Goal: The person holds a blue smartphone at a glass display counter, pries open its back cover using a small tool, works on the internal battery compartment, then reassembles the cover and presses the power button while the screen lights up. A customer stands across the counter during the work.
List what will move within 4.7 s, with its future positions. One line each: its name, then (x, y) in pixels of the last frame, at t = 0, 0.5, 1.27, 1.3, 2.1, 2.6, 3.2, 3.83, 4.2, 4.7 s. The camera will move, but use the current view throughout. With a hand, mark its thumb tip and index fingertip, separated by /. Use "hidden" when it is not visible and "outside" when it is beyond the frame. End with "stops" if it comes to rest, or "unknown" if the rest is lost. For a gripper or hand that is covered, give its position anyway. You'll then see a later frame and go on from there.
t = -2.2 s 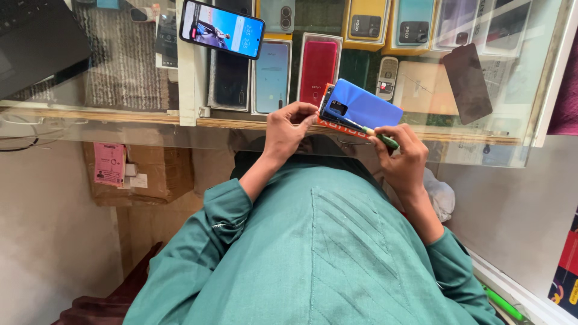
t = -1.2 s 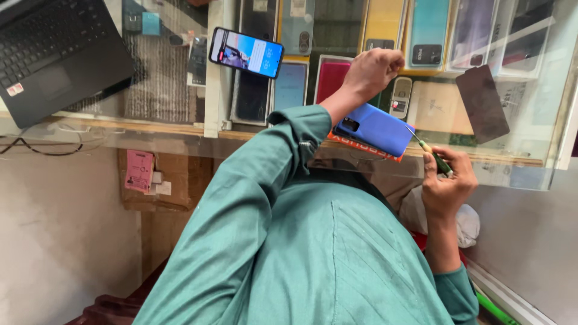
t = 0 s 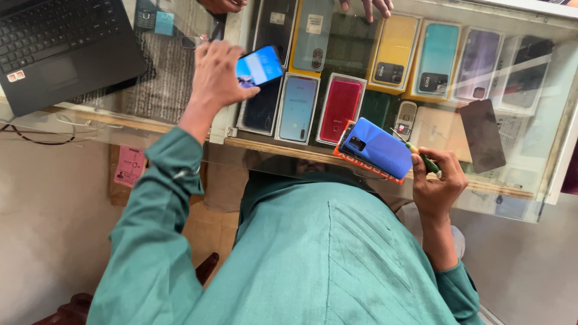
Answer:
small green-handled screwdriver: (416, 151) (410, 152) (390, 145) (389, 145) (384, 152) (369, 142) hidden hidden hidden hidden
black touchscreen smartphone: (248, 71) (222, 81) stops
left hand: (256, 88)/(243, 53) (236, 90)/(204, 74) (343, 154)/(349, 116) (344, 155)/(350, 114) (350, 159)/(365, 117) (350, 160)/(367, 118) (352, 157)/(362, 117) (353, 156)/(362, 115) (351, 155)/(361, 115) (349, 152)/(357, 118)
right hand: (413, 153)/(423, 150) (405, 150)/(414, 147) (392, 150)/(394, 143) (391, 148)/(393, 141) (384, 154)/(387, 147) (366, 144)/(368, 140) (355, 143)/(362, 135) (352, 142)/(355, 126) (348, 144)/(366, 128) (351, 140)/(356, 125)

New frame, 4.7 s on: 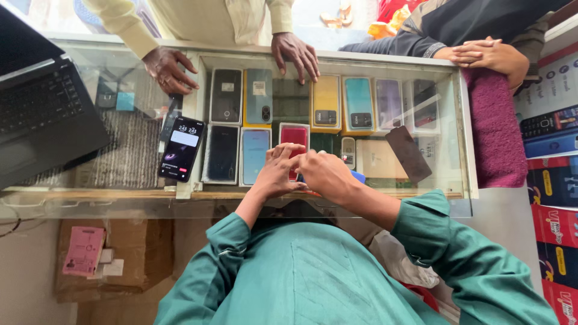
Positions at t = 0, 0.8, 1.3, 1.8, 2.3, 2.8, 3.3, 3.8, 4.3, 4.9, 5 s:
left hand: (305, 190)/(306, 160) (307, 191)/(306, 156) (308, 193)/(307, 158) (307, 195)/(307, 158) (308, 197)/(311, 156) (308, 197)/(309, 155) (303, 195)/(307, 161) (303, 194)/(307, 158) (303, 193)/(307, 155) (298, 188)/(301, 149) (300, 188)/(301, 150)
right hand: (303, 179)/(305, 166) (303, 187)/(299, 171) (307, 188)/(299, 167) (313, 177)/(301, 164) (313, 175)/(313, 168) (317, 169)/(321, 163) (314, 167)/(321, 163) (307, 168)/(311, 162) (308, 169)/(317, 166) (302, 165)/(294, 161) (306, 162)/(298, 154)

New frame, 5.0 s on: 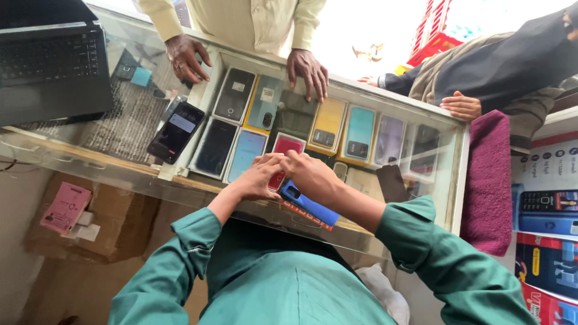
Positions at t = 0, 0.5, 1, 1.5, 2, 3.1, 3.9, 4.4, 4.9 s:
right hand: (292, 178)/(287, 168) (293, 181)/(285, 169) (294, 180)/(295, 168) (290, 175)/(288, 164) (292, 182)/(299, 173) (301, 187)/(300, 181) (301, 184)/(308, 182) (298, 182)/(306, 180) (301, 181)/(307, 174)

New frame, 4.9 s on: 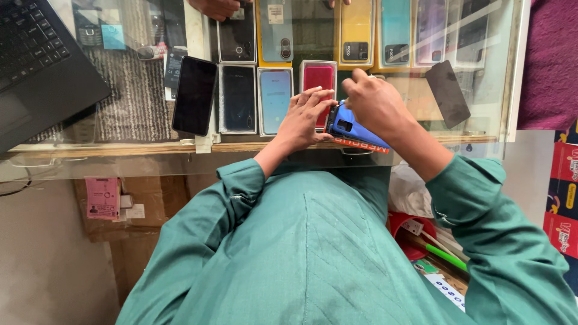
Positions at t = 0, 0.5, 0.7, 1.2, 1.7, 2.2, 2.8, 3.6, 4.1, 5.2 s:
small green-handled screwdriver: (347, 99) (343, 98) hidden hidden hidden hidden hidden hidden hidden (407, 122)
left hand: (331, 141)/(337, 99) (332, 140)/(336, 99) (333, 139)/(337, 98) (333, 138)/(336, 98) (334, 139)/(338, 99) (333, 139)/(338, 98) (334, 139)/(337, 99) (333, 135)/(340, 94) (335, 139)/(339, 97) (336, 139)/(349, 88)
right hand: (347, 104)/(353, 94) (342, 99)/(352, 90) (348, 101)/(346, 88) (347, 103)/(350, 88) (345, 100)/(353, 90) (343, 98)/(355, 93) (345, 103)/(350, 99) (349, 100)/(350, 89) (348, 105)/(352, 94) (405, 123)/(407, 109)

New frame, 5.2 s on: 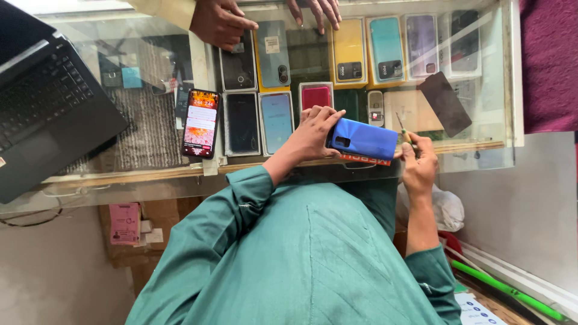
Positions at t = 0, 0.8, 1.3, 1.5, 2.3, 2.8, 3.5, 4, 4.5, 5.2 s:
blue phone back cover: (364, 140) (358, 151) (356, 153) (355, 153) (353, 151) (354, 152) (354, 153) (355, 150) stops
small green-handled screwdriver: (405, 135) (401, 152) (398, 151) (381, 144) (375, 136) (373, 133) hidden hidden hidden hidden
left hand: (338, 156)/(345, 108) (328, 163)/(339, 124) (326, 164)/(339, 126) (326, 165)/(338, 126) (329, 163)/(340, 125) (328, 163)/(339, 127) (327, 162)/(340, 124) stops
right hand: (402, 136)/(404, 123) (383, 144)/(389, 138) (408, 144)/(398, 140) (380, 143)/(385, 137) (370, 135)/(374, 130) (366, 132)/(372, 128) (351, 128)/(363, 125) (358, 127)/(353, 121) (353, 125)/(347, 117) (358, 129)/(350, 118)

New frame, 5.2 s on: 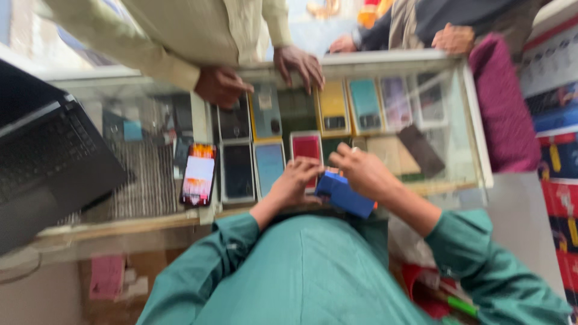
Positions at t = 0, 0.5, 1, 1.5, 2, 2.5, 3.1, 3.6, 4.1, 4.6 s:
blue phone back cover: (347, 194) (345, 197) (345, 199) (345, 200) (343, 206) (342, 208) stops
small green-handled screwdriver: hidden (343, 174) (343, 176) (351, 179) (369, 194) (361, 199) (356, 198) (348, 197) (343, 197) hidden
left hand: (321, 204)/(328, 167) (319, 209)/(328, 174) (318, 210)/(328, 175) (319, 211)/(330, 176) (317, 214)/(329, 183) (317, 211)/(327, 190) stops
right hand: (345, 175)/(337, 166) (344, 178)/(344, 168) (344, 179)/(342, 169) (354, 179)/(353, 175) (365, 195)/(370, 189) (358, 201)/(363, 196) (354, 200)/(357, 196) (348, 200)/(353, 199) (341, 198)/(352, 201) (349, 201)/(343, 192)

